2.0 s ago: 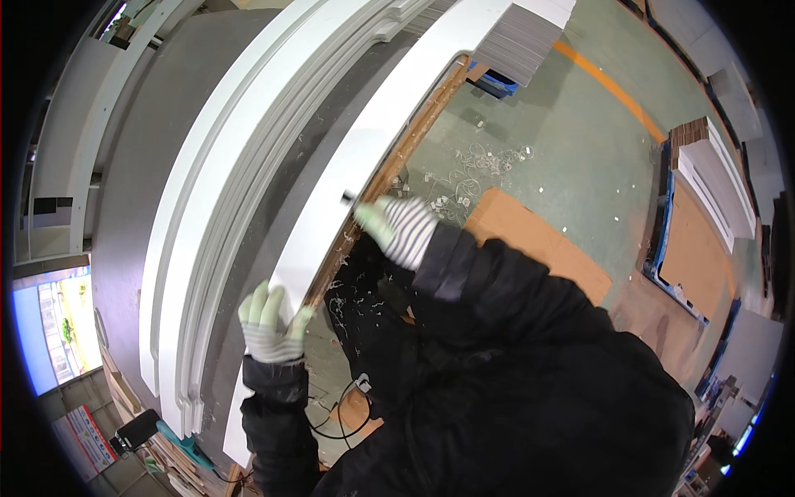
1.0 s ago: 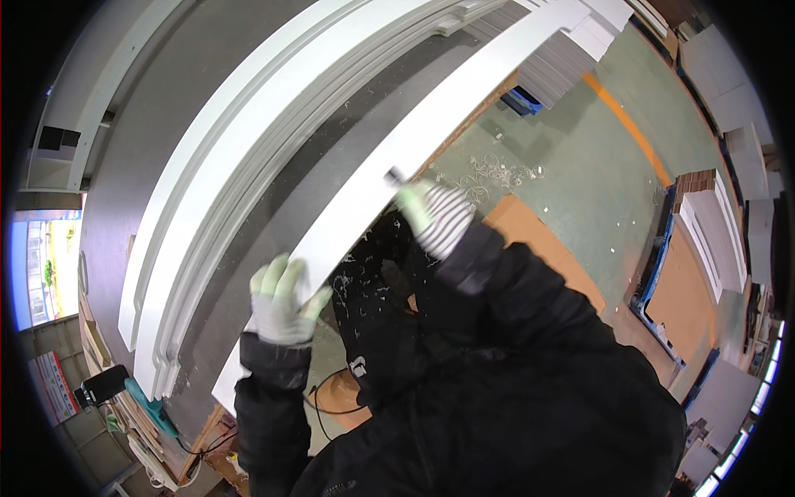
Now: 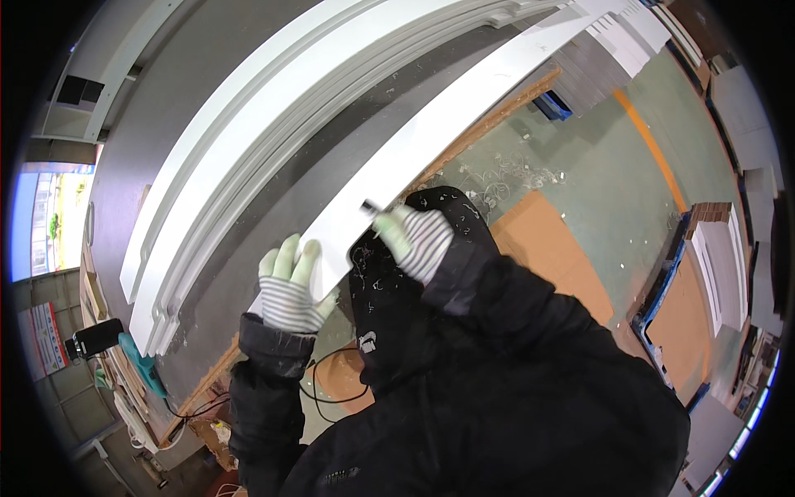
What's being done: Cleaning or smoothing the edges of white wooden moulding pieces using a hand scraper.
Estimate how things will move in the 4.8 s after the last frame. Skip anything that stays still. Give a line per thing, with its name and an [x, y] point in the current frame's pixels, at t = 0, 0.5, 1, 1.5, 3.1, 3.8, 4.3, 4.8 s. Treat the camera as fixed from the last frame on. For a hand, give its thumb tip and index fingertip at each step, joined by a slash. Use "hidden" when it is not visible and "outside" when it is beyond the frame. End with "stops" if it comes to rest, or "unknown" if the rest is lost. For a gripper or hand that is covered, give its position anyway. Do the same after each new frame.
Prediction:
small metal hand scraper: [373, 210] [361, 251] [402, 258] [395, 255] [308, 309] [313, 377] [367, 230] [378, 210]
long white notched moulding piece: [407, 149] [405, 153] [429, 131] [424, 131] [400, 149] [400, 152] [412, 148] [433, 134]
left hand: [327, 296]/[309, 243] [333, 284]/[317, 228] [346, 267]/[326, 207] [341, 279]/[313, 225] [316, 246]/[325, 217] [310, 214]/[312, 215] [323, 222]/[305, 226] [329, 281]/[307, 215]
right hand: [382, 216]/[393, 223] [369, 253]/[383, 253] [393, 264]/[418, 251] [387, 245]/[428, 245] [320, 308]/[330, 299] [311, 367]/[316, 355] [366, 243]/[372, 240] [385, 228]/[397, 222]

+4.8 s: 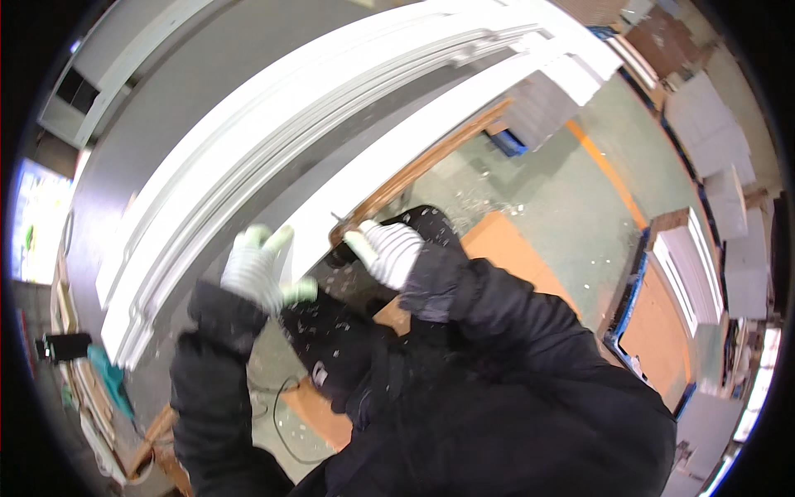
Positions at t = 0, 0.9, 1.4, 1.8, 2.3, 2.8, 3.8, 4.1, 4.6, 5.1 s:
small metal hand scraper: [347, 225] [457, 136] [346, 75] [371, 130] [369, 128] [483, 177] [516, 94] [538, 90] [509, 103] [439, 145]
long white notched moulding piece: [397, 149] [402, 163] [285, 100] [316, 60] stops
long white notched moulding piece: [263, 87] [263, 87] [263, 87] [292, 60] [276, 9] [375, 160] [413, 132] [411, 134] [399, 140] [391, 146]
left hand: [301, 296]/[281, 230] [214, 402]/[181, 378] [129, 318]/[113, 301] [201, 163]/[180, 151] [148, 153]/[136, 108] [234, 325]/[215, 286] [286, 268]/[269, 229] [291, 267]/[274, 227] [296, 261]/[279, 221] [300, 258]/[284, 218]
right hand: [354, 240]/[364, 237] [441, 136]/[431, 150] [325, 89]/[331, 106] [351, 142]/[359, 149] [353, 136]/[356, 146] [481, 185]/[474, 180] [521, 100]/[520, 114] [539, 94]/[530, 110] [514, 106]/[504, 125] [451, 159]/[449, 161]

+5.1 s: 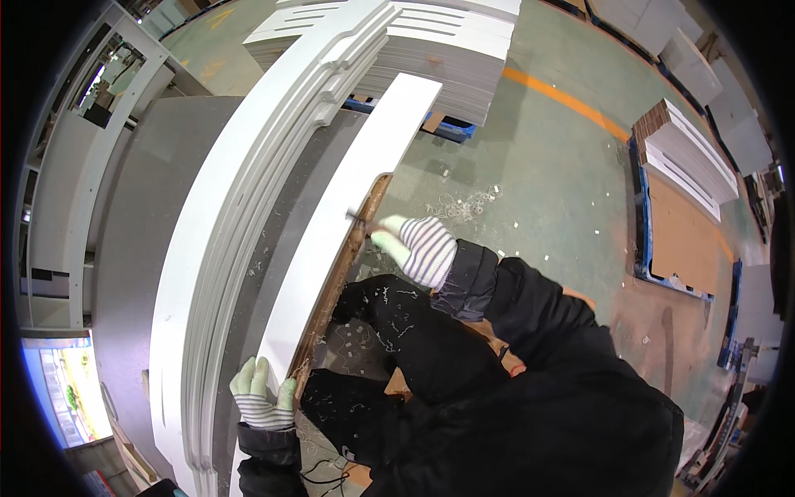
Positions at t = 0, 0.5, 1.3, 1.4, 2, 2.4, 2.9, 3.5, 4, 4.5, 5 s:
small metal hand scraper: [361, 221] [387, 178] [388, 177] [378, 194] [302, 334] [356, 211] [366, 205] [351, 228] [339, 240] [335, 251] [309, 324]
long white notched moulding piece: [311, 258] [311, 251] [305, 259] [306, 260] [311, 254] [306, 262] [309, 274] [293, 297] [285, 315] [277, 326] [280, 313]
left hand: [291, 384]/[260, 362] [290, 380]/[258, 360] [291, 378]/[260, 357] [292, 379]/[260, 357] [306, 359]/[274, 334] [298, 388]/[265, 365] [307, 398]/[269, 372] [306, 403]/[268, 381] [306, 416]/[267, 392] [305, 434]/[263, 408] [308, 409]/[272, 377]
right hand: [379, 233]/[382, 230] [393, 201]/[398, 178] [412, 198]/[398, 175] [394, 220]/[382, 204] [332, 326]/[303, 321] [362, 219]/[351, 211] [375, 208]/[361, 197] [363, 236]/[344, 221] [353, 249]/[333, 234] [350, 265]/[330, 247] [319, 334]/[305, 326]

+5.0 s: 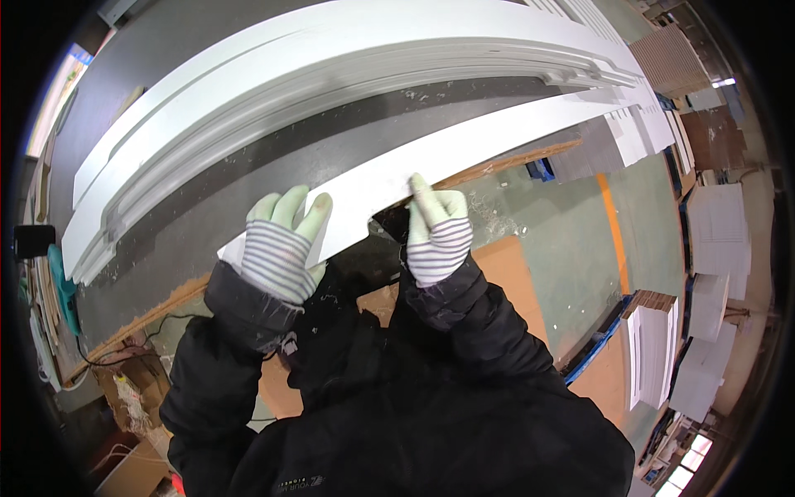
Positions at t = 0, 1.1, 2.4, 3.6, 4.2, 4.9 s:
small metal hand scraper: [412, 185] [405, 204] [315, 261] hidden hidden hidden
long white notched moulding piece: [445, 152] [470, 139] [466, 141] [488, 136] [598, 211] [326, 185]
left hand: [309, 261]/[322, 197] [319, 256]/[333, 194] [333, 194]/[335, 188] [309, 271]/[323, 215] [450, 359]/[467, 259] [322, 241]/[323, 235]
right hand: [411, 202]/[408, 183] [410, 221]/[407, 202] [297, 272]/[299, 281] [479, 181]/[471, 174] [677, 202]/[637, 130] [443, 179]/[449, 142]

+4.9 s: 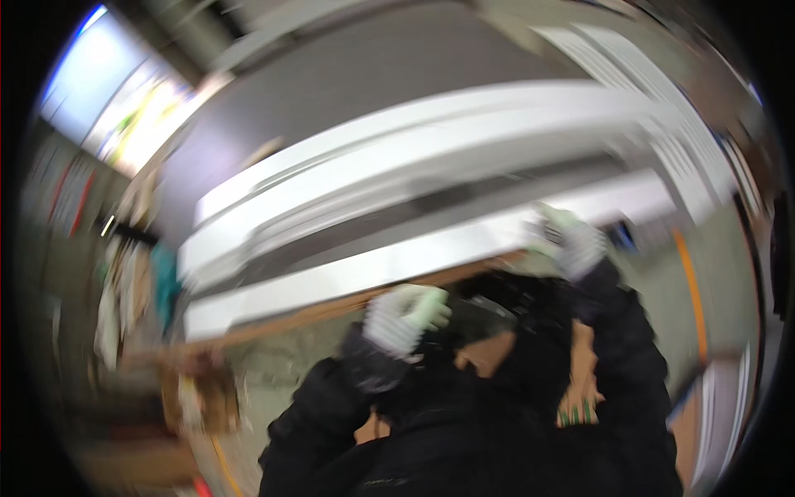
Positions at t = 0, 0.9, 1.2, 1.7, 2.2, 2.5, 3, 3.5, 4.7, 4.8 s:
small metal hand scraper: hidden [664, 203] [633, 198] [676, 205] [608, 207] [555, 232] [627, 238] [607, 221] [536, 230] [486, 245]
long white notched moulding piece: [441, 250] [506, 220] [502, 217] [512, 217] [502, 221] [505, 222] [507, 221] [508, 224] [540, 218] [538, 217]
left hand: [437, 293]/[437, 289] [395, 283]/[396, 245] [394, 286]/[393, 247] [400, 284]/[400, 245] [402, 283]/[404, 246] [408, 282]/[409, 245] [412, 283]/[416, 244] [414, 284]/[416, 244] [467, 273]/[482, 233] [467, 274]/[479, 229]
right hand: [533, 248]/[537, 217] [664, 206]/[661, 201] [640, 205]/[640, 200] [674, 202]/[676, 201] [614, 220]/[612, 205] [568, 241]/[567, 220] [606, 247]/[623, 229] [600, 237]/[619, 214] [540, 243]/[536, 222] [508, 264]/[494, 242]

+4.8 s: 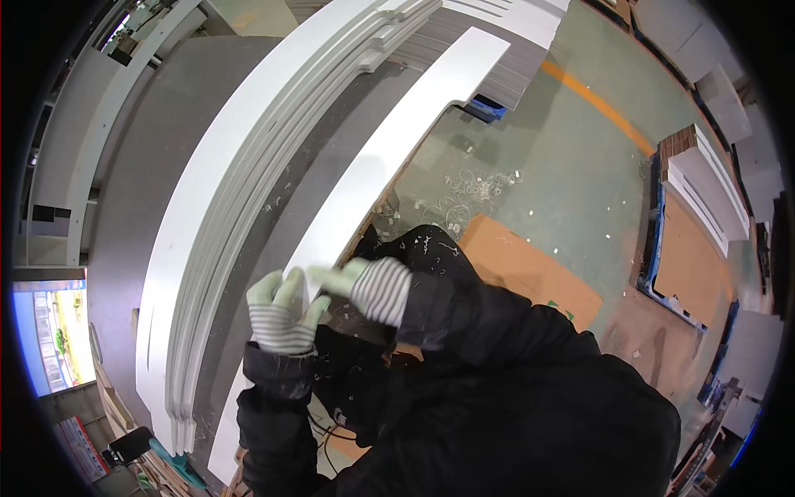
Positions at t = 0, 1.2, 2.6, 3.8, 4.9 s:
small metal hand scraper: [313, 278] [375, 197] [310, 307] [307, 320] [292, 388]
long white notched moulding piece: [344, 207] [334, 231] [322, 249] [337, 214] [318, 235]
left hand: [322, 311]/[291, 276] [307, 361]/[264, 325] [298, 376]/[268, 343] [300, 357]/[272, 315] [278, 320]/[273, 317]
right hand: [346, 277]/[319, 268] [370, 228]/[362, 208] [333, 318]/[299, 315] [336, 319]/[304, 311] [324, 379]/[292, 372]

